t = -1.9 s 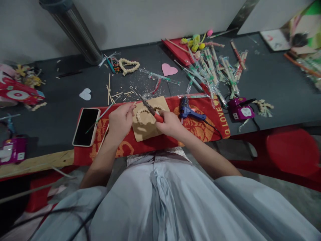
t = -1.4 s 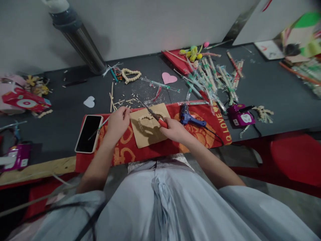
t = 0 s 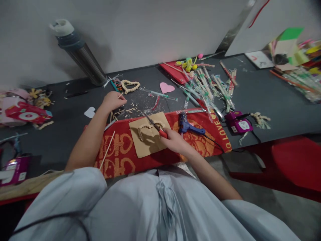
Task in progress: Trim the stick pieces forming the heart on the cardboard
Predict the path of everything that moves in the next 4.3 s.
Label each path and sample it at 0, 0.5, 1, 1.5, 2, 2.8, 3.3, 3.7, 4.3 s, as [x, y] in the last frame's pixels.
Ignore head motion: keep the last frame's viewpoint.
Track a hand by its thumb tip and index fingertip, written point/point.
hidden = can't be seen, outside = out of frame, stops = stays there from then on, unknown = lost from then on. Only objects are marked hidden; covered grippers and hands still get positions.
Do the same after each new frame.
red-handled pliers: [157, 128] [157, 129] [153, 135] [149, 140] [149, 138] [151, 136] stops
short wooden stick: [120, 96] [128, 112] [131, 120] [132, 123] [132, 122] [135, 123] stops
left hand: [125, 101]/[124, 102] [130, 117]/[131, 116] [132, 122]/[136, 124] [133, 124]/[140, 126] [133, 124]/[138, 127] [138, 123]/[139, 129] [135, 127]/[135, 131] stops
right hand: [161, 138]/[163, 138] [162, 131]/[156, 137] [159, 140]/[158, 144] [156, 145]/[156, 147] [151, 142]/[154, 147] [151, 149]/[157, 143] [157, 145]/[160, 142] stops

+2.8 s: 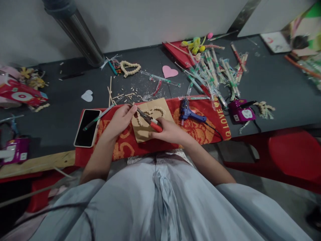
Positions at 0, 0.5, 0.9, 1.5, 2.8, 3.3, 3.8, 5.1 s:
left hand: [137, 106]/[138, 113] [134, 111]/[134, 115] [134, 111]/[136, 117] [133, 111]/[135, 116] [134, 110]/[133, 118] [136, 110]/[133, 119] [138, 112]/[135, 118] [132, 117]/[134, 120]
right hand: [150, 133]/[156, 129] [156, 130]/[160, 128] [157, 133]/[159, 129] [156, 131]/[159, 129] [158, 131]/[159, 128] [156, 132]/[158, 128] [159, 132]/[161, 129] [155, 135]/[157, 131]

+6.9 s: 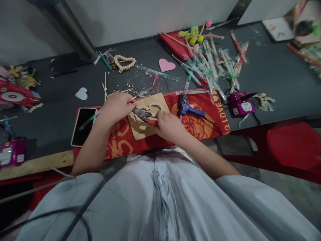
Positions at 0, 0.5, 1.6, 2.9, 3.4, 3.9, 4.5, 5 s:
red-handled pliers: [146, 118] [146, 118] [149, 115] [148, 123] [149, 123] [160, 112] [162, 112] [163, 110]
short wooden stick: [131, 100] [125, 88] hidden hidden hidden hidden hidden hidden
left hand: [136, 104]/[131, 107] [128, 90]/[128, 93] [148, 113]/[142, 125] [132, 111]/[136, 115] [131, 111]/[135, 117] [134, 109]/[135, 107] [146, 116]/[145, 116] [136, 105]/[135, 105]
right hand: [157, 125]/[158, 119] [157, 126]/[158, 120] [155, 119]/[153, 121] [149, 128]/[153, 130] [150, 130]/[155, 131] [161, 119]/[163, 120] [162, 120]/[163, 121] [163, 117]/[162, 120]

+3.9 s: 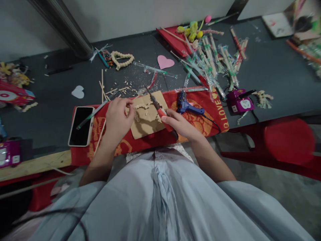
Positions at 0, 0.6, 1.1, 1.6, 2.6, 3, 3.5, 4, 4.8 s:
red-handled pliers: [160, 110] [161, 110] [162, 108] [157, 110] [149, 115] [149, 115] [150, 113] [150, 112] [153, 116]
short wooden stick: hidden hidden hidden [121, 89] [132, 101] [132, 100] [132, 99] [131, 99] [135, 101]
left hand: [132, 108]/[134, 106] [145, 115]/[144, 115] [135, 103]/[134, 103] [121, 94]/[124, 92] [130, 105]/[133, 107] [131, 104]/[133, 106] [130, 103]/[134, 103] [130, 104]/[132, 109] [134, 105]/[134, 110]

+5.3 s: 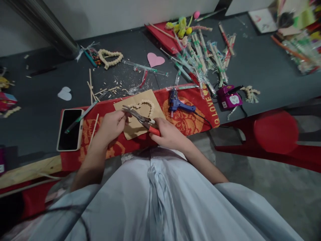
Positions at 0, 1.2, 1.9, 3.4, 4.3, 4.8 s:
red-handled pliers: [146, 124] [147, 125] [152, 117] [143, 122] stops
short wooden stick: [125, 112] [126, 117] [126, 116] hidden [124, 107] [122, 106]
left hand: [125, 117]/[125, 123] [131, 117]/[130, 125] [128, 112]/[130, 118] unknown
right hand: [152, 134]/[152, 126] [155, 135]/[154, 129] [156, 127]/[158, 128] [148, 125]/[150, 129] [145, 129]/[147, 129] [145, 130]/[147, 130]

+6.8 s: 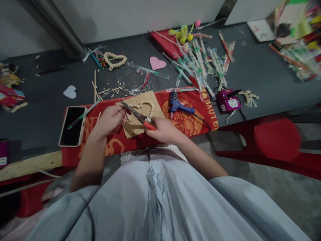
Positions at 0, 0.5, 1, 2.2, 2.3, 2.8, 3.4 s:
red-handled pliers: [142, 120] [143, 120] [143, 121] [142, 111] [142, 111] [139, 114] [142, 111]
short wooden stick: [123, 108] [123, 107] [122, 108] [111, 102] [111, 101] [125, 98] [112, 98]
left hand: [128, 110]/[127, 117] [125, 111]/[126, 117] [124, 111]/[127, 116] [117, 100]/[120, 103] [118, 100]/[119, 101] [129, 101]/[127, 105] [115, 100]/[115, 97]
right hand: [146, 131]/[151, 128] [147, 131]/[150, 128] [147, 133]/[150, 129] [149, 120]/[153, 117] [149, 120]/[153, 116] [147, 123]/[151, 115] [148, 121]/[152, 119]

